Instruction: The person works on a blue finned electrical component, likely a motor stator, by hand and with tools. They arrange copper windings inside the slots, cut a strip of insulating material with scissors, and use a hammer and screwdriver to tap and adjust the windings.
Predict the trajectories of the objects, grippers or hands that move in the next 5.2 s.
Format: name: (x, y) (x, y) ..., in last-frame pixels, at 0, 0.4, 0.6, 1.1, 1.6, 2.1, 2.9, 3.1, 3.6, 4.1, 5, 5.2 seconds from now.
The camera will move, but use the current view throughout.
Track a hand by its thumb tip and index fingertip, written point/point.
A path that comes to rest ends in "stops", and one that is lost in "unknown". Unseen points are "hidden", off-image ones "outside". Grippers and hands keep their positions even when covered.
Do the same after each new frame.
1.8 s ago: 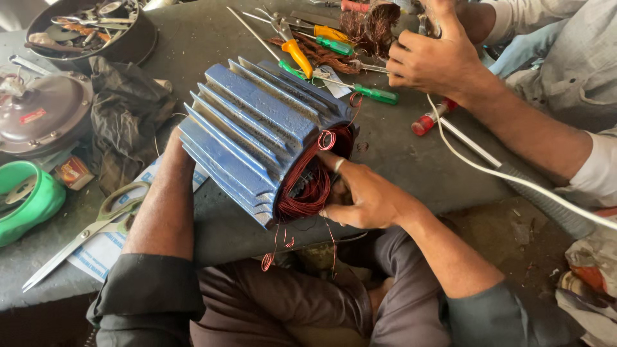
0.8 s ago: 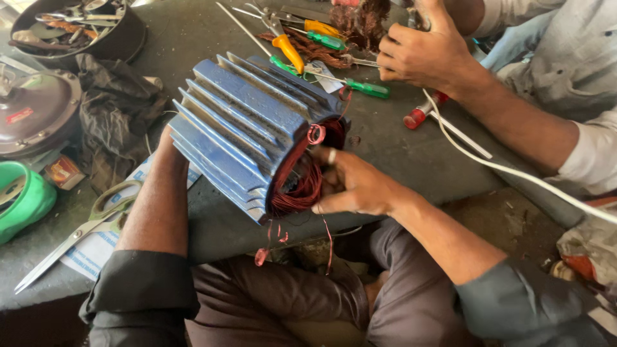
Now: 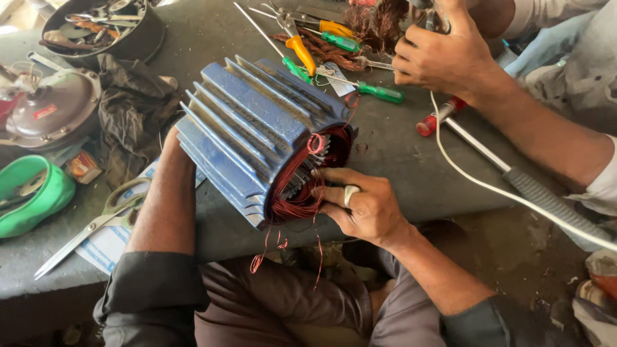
right hand: (322, 209)/(315, 191) (323, 206)/(320, 186) (329, 204)/(316, 191) (337, 205)/(322, 201) (322, 211)/(310, 208) (315, 216)/(301, 202) (327, 216)/(329, 193) (332, 209)/(338, 173) (310, 182)/(321, 181) (315, 177)/(311, 161) (334, 202)/(307, 154) (332, 203)/(305, 154)

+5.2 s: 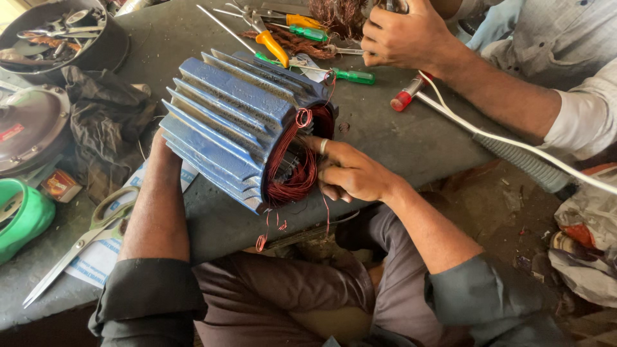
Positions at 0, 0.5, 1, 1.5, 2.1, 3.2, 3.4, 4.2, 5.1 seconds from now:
left hand: (204, 106)/(209, 98) (204, 109)/(212, 104) (203, 116)/(211, 113) (200, 119)/(208, 116) (193, 111)/(200, 109) (188, 110)/(198, 108) (191, 112)/(200, 112) (192, 109)/(202, 111) (202, 102)/(209, 109)
right hand: (326, 177)/(295, 135) (316, 187)/(293, 162) (308, 188)/(296, 178) (310, 186)/(301, 173) (315, 186)/(306, 180) (307, 194)/(294, 179) (309, 194)/(298, 181) (311, 192)/(299, 179) (298, 211)/(294, 186)

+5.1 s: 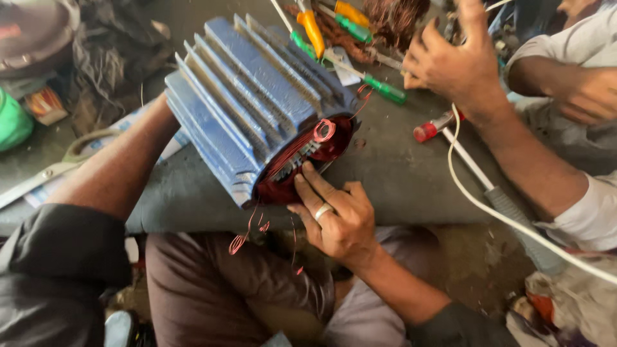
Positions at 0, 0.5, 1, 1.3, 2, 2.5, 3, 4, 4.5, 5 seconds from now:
green-handled scissors: (56, 170) (56, 170) (84, 164) (98, 168) (191, 282) (153, 251) (144, 247) (129, 227) (116, 222) (121, 146)
white and blue insulation sheet: (96, 154) (96, 154) (96, 154) (96, 154) (94, 172) (99, 172) (107, 171) (115, 164) (126, 161) (127, 169)
narrow strip of insulation paper: hidden hidden hidden hidden hidden hidden hidden hidden (40, 211) (56, 226)
left hand: (234, 71)/(237, 80) (188, 95)/(181, 100) (58, 249)/(50, 248) (57, 236)/(44, 231) (43, 215)/(59, 215) (45, 222)/(42, 209) (47, 224)/(42, 210) (22, 209)/(15, 194) (22, 209)/(10, 193) (41, 232)/(5, 222)
right hand: (296, 207)/(301, 181) (282, 240)/(281, 233) (103, 176)/(87, 158) (102, 194)/(114, 179) (172, 326)/(178, 314) (127, 295)/(141, 291) (122, 291)/(135, 286) (113, 270)/(116, 266) (86, 271)/(97, 264) (80, 220)/(55, 189)

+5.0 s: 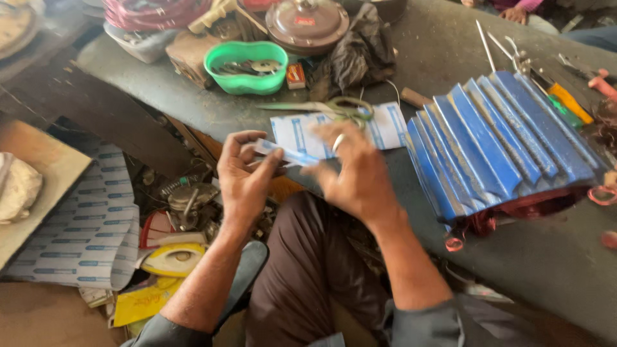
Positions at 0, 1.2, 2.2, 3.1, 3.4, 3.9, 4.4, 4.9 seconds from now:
blue finned motor stator with copper windings: (499, 149) (499, 149) (477, 163) (432, 171) (441, 167) (431, 170) (428, 160) (422, 163)
narrow strip of insulation paper: (286, 154) (455, 305) (518, 240) (516, 245) (513, 243) (507, 230) (505, 223) hidden
left hand: (278, 153)/(262, 133) (434, 299)/(442, 293) (464, 87)/(475, 87) (406, 125)/(408, 130) (422, 116)/(428, 122) (414, 122)/(416, 126) (408, 122)/(411, 126) (399, 119)/(400, 123)
right hand: (315, 161)/(317, 131) (473, 320)/(490, 314) (514, 239)/(523, 230) (503, 226)/(511, 226) (501, 226)/(509, 227) (504, 228)/(513, 231) (503, 231)/(510, 232) (523, 255)/(515, 220)

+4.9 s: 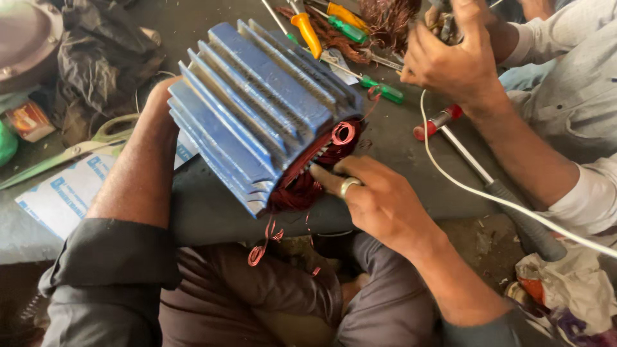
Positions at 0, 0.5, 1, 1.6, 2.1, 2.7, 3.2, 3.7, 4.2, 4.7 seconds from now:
blue finned motor stator with copper windings: (266, 116) (253, 119) (243, 119) (245, 119) (261, 117) (269, 106) (291, 143) (276, 142) (245, 181) (247, 182)
left hand: (213, 87)/(219, 88) (195, 84)/(202, 84) (181, 79)/(188, 79) (180, 77)/(187, 76) (210, 82)/(212, 83) (217, 86)/(209, 71) (294, 186)/(310, 89) (292, 166)/(245, 95) (318, 268)/(254, 220) (239, 118)/(241, 88)
right hand: (345, 189)/(317, 167) (357, 187)/(319, 163) (359, 175)/(319, 154) (339, 165)/(320, 155) (338, 180)/(323, 164) (397, 149)/(393, 134) (417, 141)/(402, 115) (415, 149)/(397, 123) (387, 248)/(401, 197) (205, 289)/(236, 230)

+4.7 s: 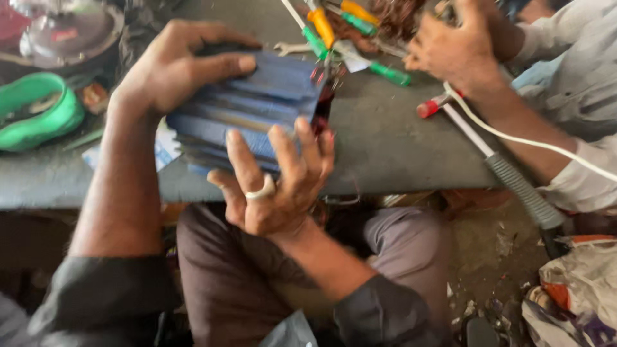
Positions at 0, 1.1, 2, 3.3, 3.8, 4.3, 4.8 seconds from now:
blue finned motor stator with copper windings: (251, 116) (300, 90) (311, 90) (315, 94) (318, 90) stops
left hand: (246, 60)/(250, 44) (264, 135)/(245, 115) (296, 182)/(308, 160) (293, 178)/(301, 152) (302, 191)/(296, 153) (286, 174)/(298, 147) (288, 171)/(291, 157)
right hand: (210, 174)/(234, 125) (324, 131)/(318, 75) (326, 170)/(318, 158) (316, 178)/(312, 159) (309, 177)/(310, 162) (313, 174)/(314, 172) (303, 171)/(309, 170)

